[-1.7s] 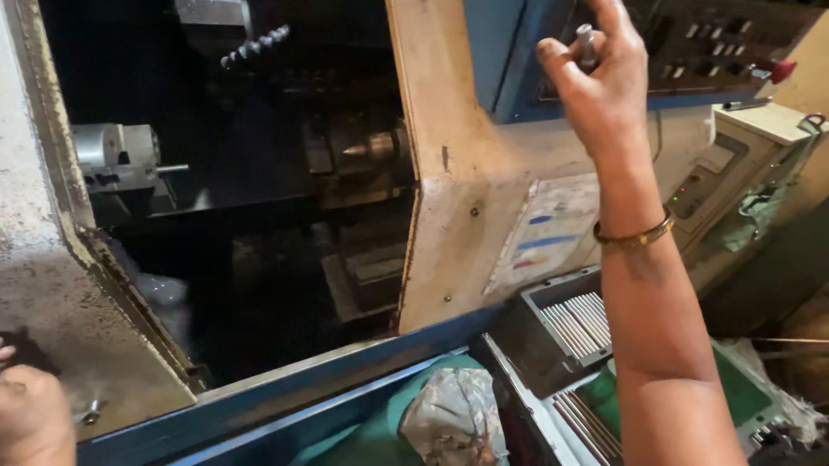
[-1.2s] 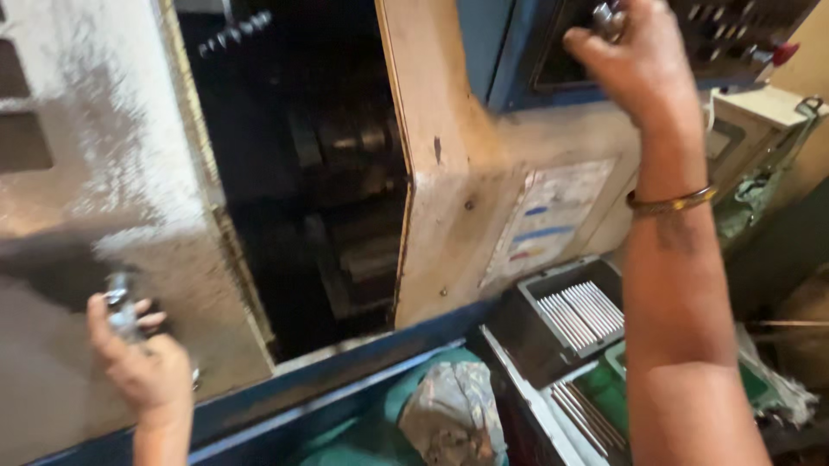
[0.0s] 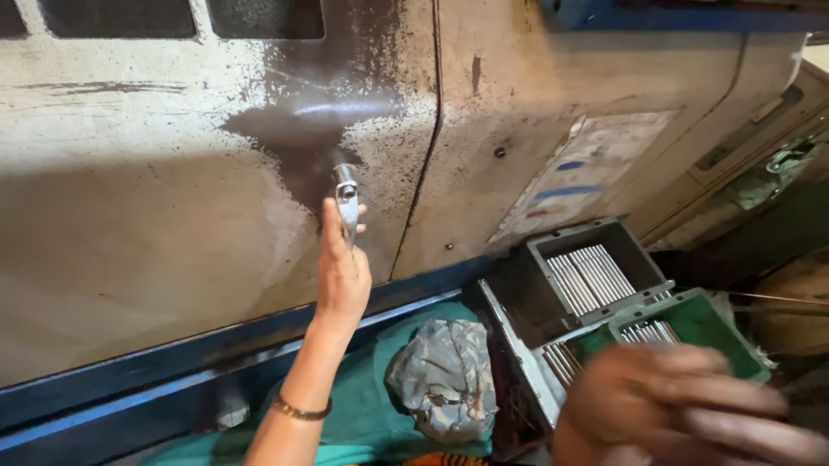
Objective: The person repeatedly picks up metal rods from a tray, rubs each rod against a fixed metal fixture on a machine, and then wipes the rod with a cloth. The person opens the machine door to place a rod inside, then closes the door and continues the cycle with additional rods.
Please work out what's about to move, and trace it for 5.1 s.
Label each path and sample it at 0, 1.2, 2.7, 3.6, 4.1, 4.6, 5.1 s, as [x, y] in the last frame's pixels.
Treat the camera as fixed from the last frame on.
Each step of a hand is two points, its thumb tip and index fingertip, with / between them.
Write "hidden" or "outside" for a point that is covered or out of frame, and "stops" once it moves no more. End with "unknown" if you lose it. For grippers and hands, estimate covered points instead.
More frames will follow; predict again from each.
sliding machine door with window grid: [207, 175] [246, 185] stops
grey patterned cloth: [444, 379] [444, 379] [444, 379] [444, 379] [456, 385] [456, 352] [458, 368]
shiny metal rod: hidden [463, 333] [563, 277] [567, 280] hidden hidden hidden
left hand: [352, 251]/[330, 202] [460, 330]/[451, 328] [537, 301]/[567, 282] [533, 313]/[558, 290] [478, 402]/[487, 359] [442, 347]/[447, 315] [463, 377]/[440, 302]
right hand: [652, 392]/[752, 414] [439, 332]/[434, 325] [563, 282]/[560, 273] [558, 276]/[563, 276] [552, 279]/[553, 272] [519, 305]/[499, 285] [460, 331]/[448, 325]

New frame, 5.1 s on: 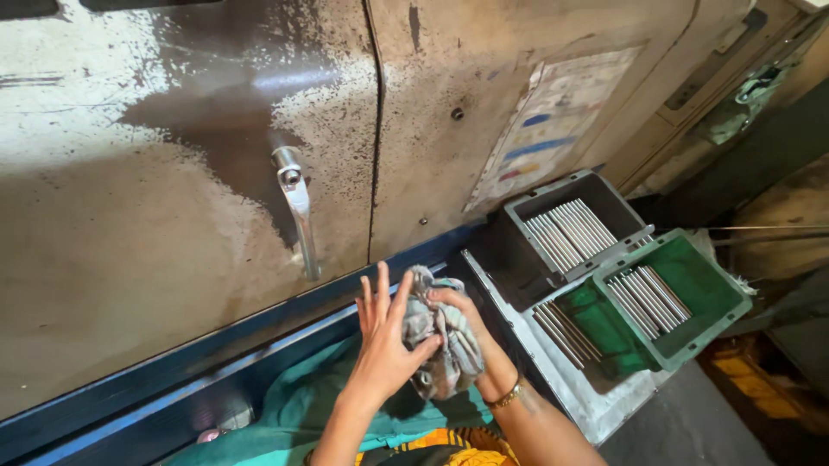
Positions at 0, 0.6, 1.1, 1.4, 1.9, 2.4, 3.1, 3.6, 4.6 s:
grey patterned cloth: [440, 334] [399, 338] [374, 327] [404, 358] [404, 347] [433, 362] [430, 359] [427, 343] [437, 311]
left hand: [442, 342]/[409, 271] [395, 310]/[383, 303] [354, 301]/[365, 287] [404, 327]/[418, 303] [398, 313]/[403, 305] [419, 310]/[416, 291] [438, 341]/[420, 312] [465, 363]/[466, 332] [709, 385]/[756, 359]
right hand: [438, 298]/[426, 294] [400, 336]/[382, 328] [418, 330]/[419, 286] [402, 358]/[407, 313] [410, 319]/[394, 312] [456, 340]/[450, 255] [451, 328]/[439, 279] [536, 314]/[528, 299] [546, 320]/[546, 312]

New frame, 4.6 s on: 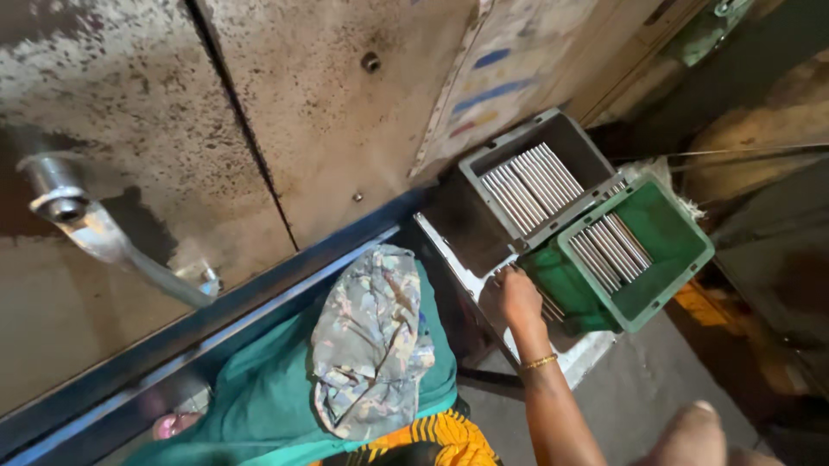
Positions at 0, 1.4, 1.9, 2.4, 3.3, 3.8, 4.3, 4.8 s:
shiny metal rod: hidden [397, 271] [250, 228] [266, 52] outside outside outside outside
left hand: outside/[785, 463] [362, 399]/[325, 355] [272, 426]/[214, 375] [165, 166]/[138, 115] [125, 129]/[120, 45] [132, 139]/[129, 50] [129, 148]/[128, 49] [129, 158]/[127, 52]
right hand: [504, 283]/[504, 274] [445, 192]/[444, 125] [218, 222]/[185, 23] outside outside outside outside outside

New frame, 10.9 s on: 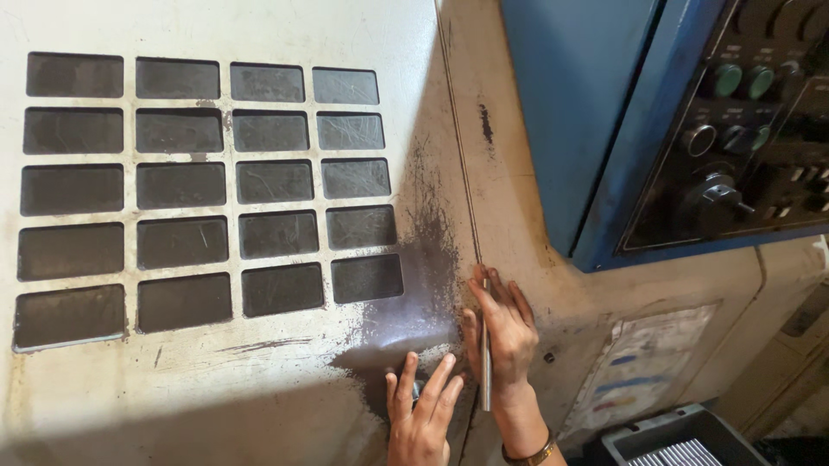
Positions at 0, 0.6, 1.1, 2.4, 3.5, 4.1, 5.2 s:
left hand: [438, 407]/[459, 379] [438, 407]/[456, 379] [442, 404]/[455, 380] [443, 404]/[450, 381] [428, 421]/[455, 385] [427, 428]/[456, 393] [436, 410]/[451, 381]
right hand: [471, 304]/[475, 281] [471, 304]/[476, 281] [470, 304]/[476, 282] [472, 304]/[477, 281] [476, 320]/[477, 295] [473, 327]/[474, 303] [469, 321]/[470, 301]

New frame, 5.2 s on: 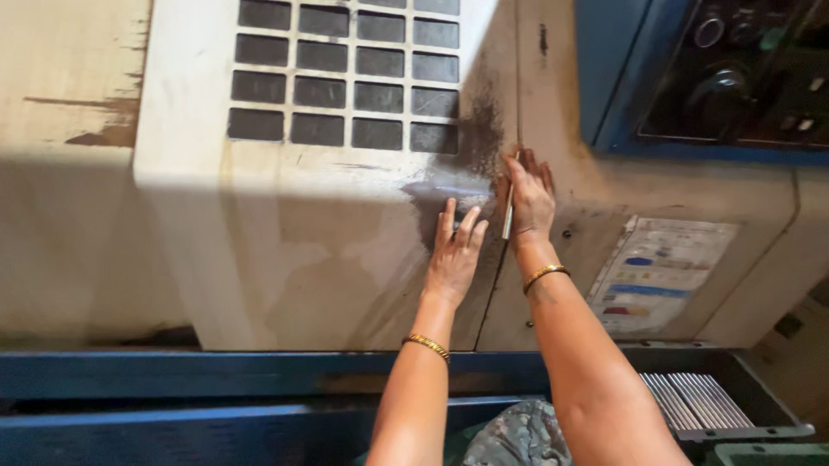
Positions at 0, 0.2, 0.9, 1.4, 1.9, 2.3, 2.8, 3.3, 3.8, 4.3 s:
shiny metal rod: [510, 197] [509, 194] [510, 217] [509, 224] [509, 223] [508, 224] [511, 227] stops
left hand: [470, 243]/[484, 220] [468, 245]/[482, 221] [469, 249]/[484, 224] [463, 251]/[483, 226] stops
right hand: [504, 176]/[507, 158] [503, 174]/[506, 158] [499, 204]/[509, 177] [495, 207]/[508, 179] [497, 209]/[509, 181] [497, 211]/[510, 182] [500, 211]/[512, 183] [502, 211]/[513, 183] [500, 210]/[512, 184] [501, 207]/[508, 190]

